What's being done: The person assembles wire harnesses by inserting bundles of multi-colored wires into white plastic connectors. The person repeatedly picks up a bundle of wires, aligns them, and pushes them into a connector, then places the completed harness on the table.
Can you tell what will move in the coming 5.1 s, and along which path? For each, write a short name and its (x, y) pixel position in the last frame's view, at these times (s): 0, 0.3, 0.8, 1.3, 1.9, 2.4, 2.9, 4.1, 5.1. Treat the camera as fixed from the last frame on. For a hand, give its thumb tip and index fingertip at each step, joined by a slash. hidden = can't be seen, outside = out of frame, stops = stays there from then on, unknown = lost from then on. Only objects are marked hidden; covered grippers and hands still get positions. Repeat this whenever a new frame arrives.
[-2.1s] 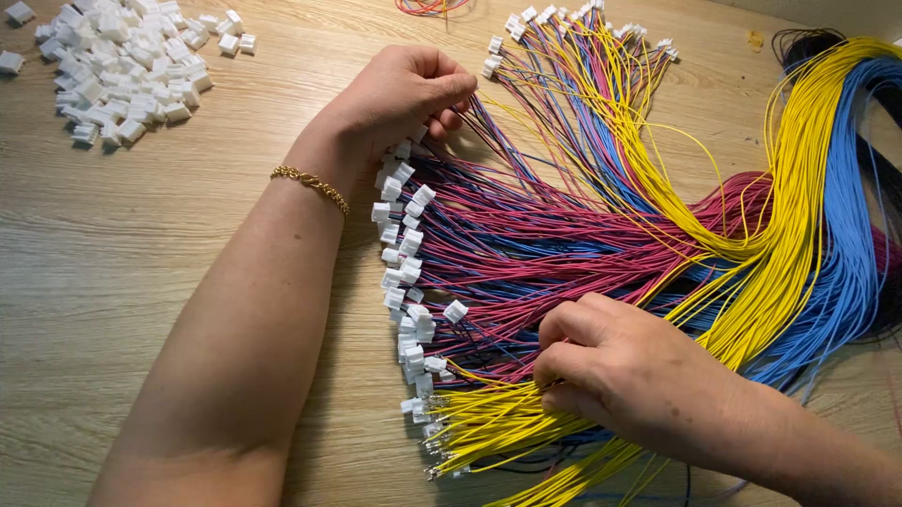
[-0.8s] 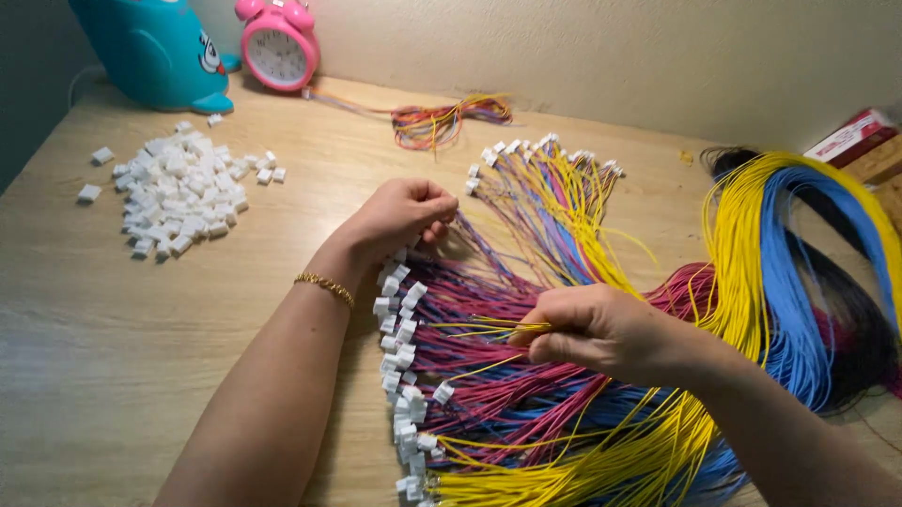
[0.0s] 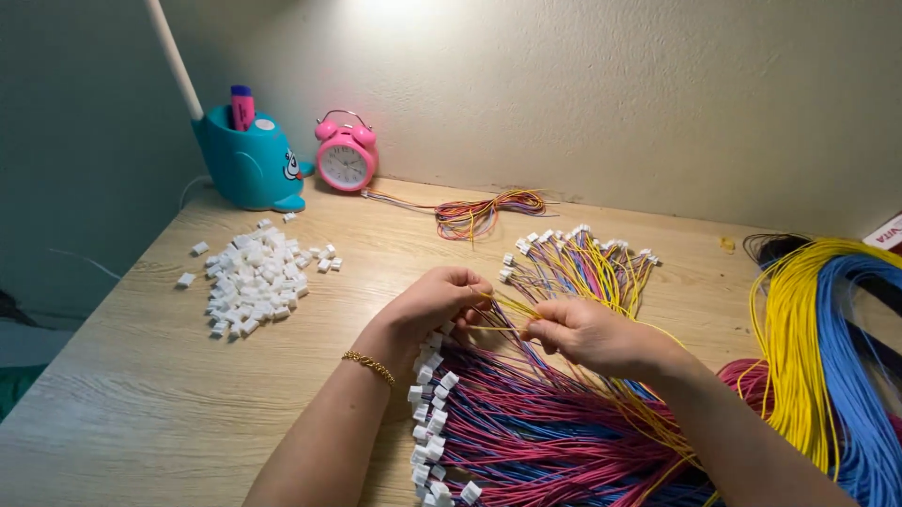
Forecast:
small bunch of yellow wires: (519, 311) (513, 322) (518, 302) (501, 298) (528, 281) (530, 286) (533, 287) (530, 287) (525, 277)
right hand: (526, 318)/(535, 344) (526, 327)/(531, 348) (529, 307)/(527, 327) (484, 301)/(486, 321) (509, 296)/(513, 301) (516, 295)/(516, 306) (519, 293)/(520, 303) (511, 290)/(510, 293) (519, 278)/(512, 280)

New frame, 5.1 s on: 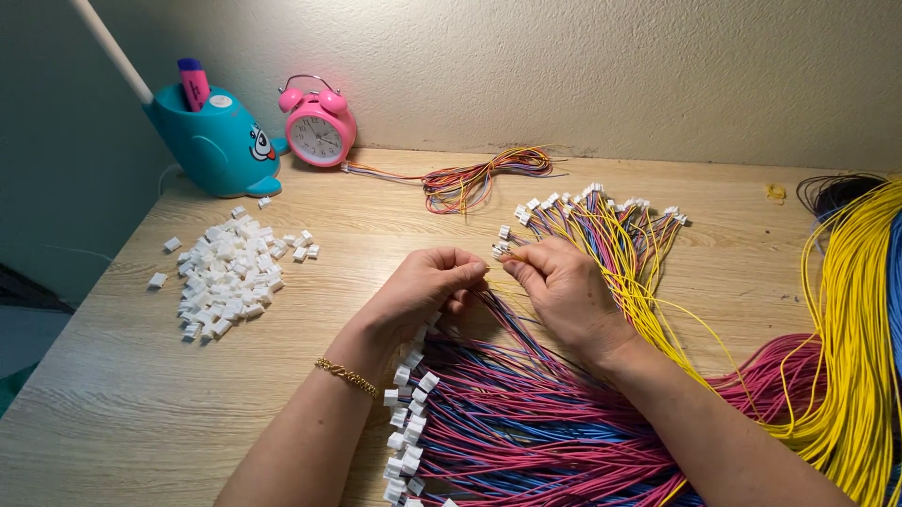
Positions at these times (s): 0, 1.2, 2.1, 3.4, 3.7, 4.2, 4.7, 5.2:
small bunch of yellow wires: (513, 258) (510, 262) (508, 267) (499, 270) (487, 292) (498, 293) stops
bunch of colored wires with white connectors: (496, 307) (493, 290) (493, 295) (496, 302) (480, 282) (486, 269) stops
left hand: (484, 269)/(482, 271) (468, 268)/(479, 253) (473, 272)/(479, 256) (477, 263)/(477, 265) (464, 241)/(474, 247) (444, 321)/(453, 303) (462, 297)/(471, 268) (462, 296)/(470, 267)
right hand: (505, 259)/(498, 262) (495, 263)/(507, 280) (491, 269)/(504, 284) (492, 275)/(489, 282) (474, 303)/(474, 308) (485, 293)/(486, 299) (485, 303)/(487, 304) (485, 302)/(488, 304)

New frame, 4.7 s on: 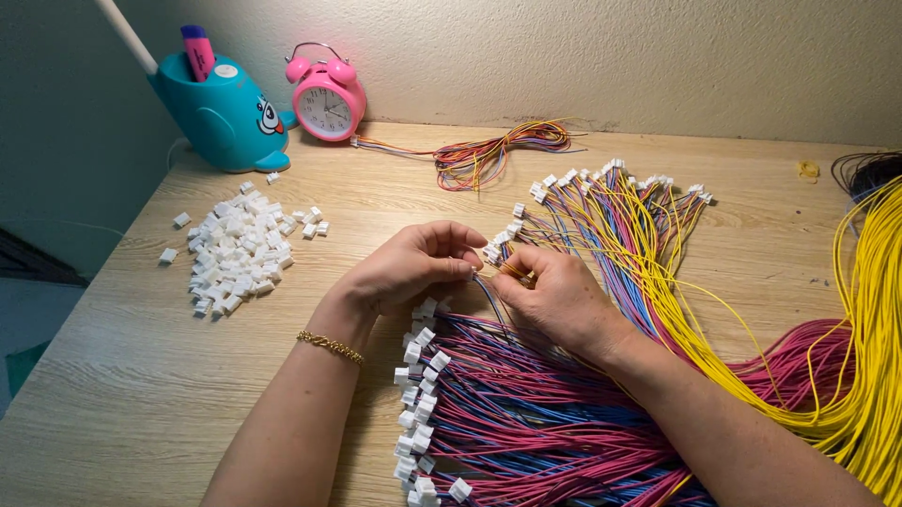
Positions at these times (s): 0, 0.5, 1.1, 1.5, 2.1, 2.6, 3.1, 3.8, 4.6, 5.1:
small bunch of yellow wires: (519, 276) (513, 277) (509, 276) (510, 256) (505, 268) (484, 283) (520, 249) (560, 211) (535, 217) (543, 213)
colored wire harness with white connector: (489, 293) (489, 295) (495, 298) (495, 296) (491, 298) (489, 255) (555, 212) (575, 185) hidden hidden
colored wire harness with white connector: hidden hidden hidden hidden hidden hidden hidden (484, 263) (502, 251) (506, 239)
pile of finished wire harnesses: (630, 228) (630, 228) (630, 228) (630, 228) (630, 228) (630, 228) (644, 222) (674, 214) (665, 216) (665, 216)
left hand: (474, 276)/(484, 247) (474, 275)/(483, 245) (480, 274)/(482, 246) (486, 277)/(487, 248) (489, 267)/(485, 261) (447, 210)/(479, 236) (493, 277)/(497, 266) (472, 241)/(471, 255) (490, 233)/(492, 230) (489, 215)/(494, 210)
right hand: (498, 283)/(500, 283) (498, 281)/(501, 283) (491, 275)/(497, 281) (505, 262)/(498, 268) (496, 276)/(490, 276) (479, 292)/(476, 295) (546, 233)/(550, 238) (548, 216)/(557, 222) (518, 227)/(517, 227) (517, 233)/(520, 231)

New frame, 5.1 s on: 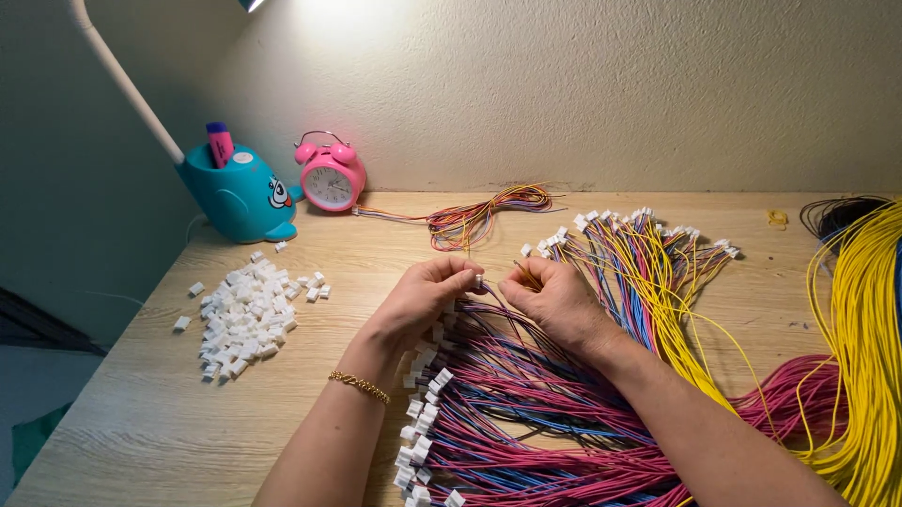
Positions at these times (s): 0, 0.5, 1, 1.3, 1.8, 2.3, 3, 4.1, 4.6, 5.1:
small bunch of yellow wires: (526, 272) (524, 274) (525, 273) (521, 277) (518, 275) (499, 287) (503, 288) (508, 286) (511, 268) (504, 279)
left hand: (476, 275)/(481, 270) (480, 276)/(484, 271) (480, 277)/(485, 271) (484, 275)/(486, 271) (489, 276)/(489, 272) (479, 281)/(489, 268) (464, 303)/(466, 302) (456, 291)/(474, 274) (474, 275)/(482, 266) (488, 277)/(492, 265)
right hand: (503, 291)/(506, 289) (506, 291)/(508, 292) (507, 289)/(510, 290) (505, 290)/(508, 293) (510, 280)/(505, 291) (496, 294)/(489, 299) (505, 293)/(495, 298) (499, 303)/(498, 300) (515, 271)/(509, 268) (505, 276)/(502, 279)

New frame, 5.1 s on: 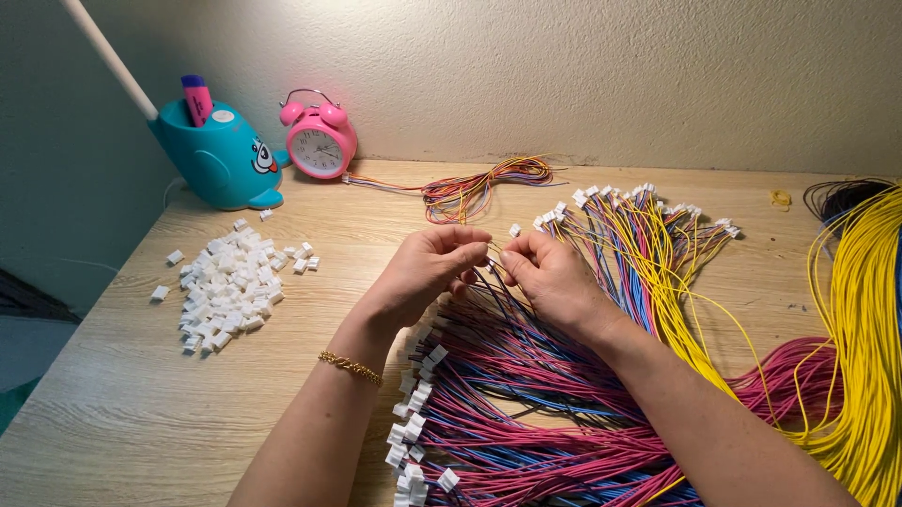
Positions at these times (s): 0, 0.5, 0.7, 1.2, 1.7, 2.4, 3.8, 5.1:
bunch of colored wires with white connectors: (496, 279) (496, 277) (497, 276) (497, 275) (499, 279) (495, 261) (494, 274) (497, 251)
left hand: (487, 250)/(491, 237) (486, 254)/(488, 248) (477, 251)/(487, 236) (477, 251)/(482, 240) (485, 253)/(488, 245) (468, 243)/(476, 233) (470, 244)/(479, 237) (460, 267)/(460, 251)

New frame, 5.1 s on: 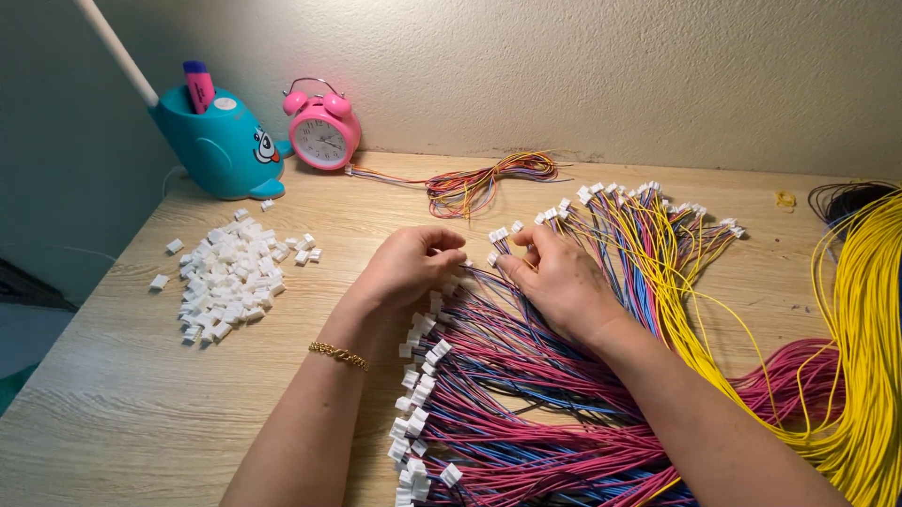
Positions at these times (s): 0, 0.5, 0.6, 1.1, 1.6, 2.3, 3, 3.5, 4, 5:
bunch of colored wires with white connectors: (502, 246) (497, 248) (498, 248) (570, 234) hidden hidden hidden hidden hidden hidden
small bunch of yellow wires: hidden hidden hidden hidden outside outside outside (639, 363) (516, 274) (504, 234)
left hand: (463, 261)/(463, 246) (472, 271)/(474, 260) (474, 270)/(472, 262) (470, 272)/(471, 265) (466, 270)/(471, 271) (466, 270)/(475, 269) (470, 269)/(477, 269) (474, 269)/(481, 267) (418, 182)/(491, 182) (478, 225)/(481, 220)
right hand: (504, 258)/(516, 240) (493, 267)/(516, 259) (498, 266)/(519, 267) (584, 240)/(610, 246) outside outside outside (637, 393)/(612, 398) (532, 291)/(542, 321) (502, 243)/(507, 261)

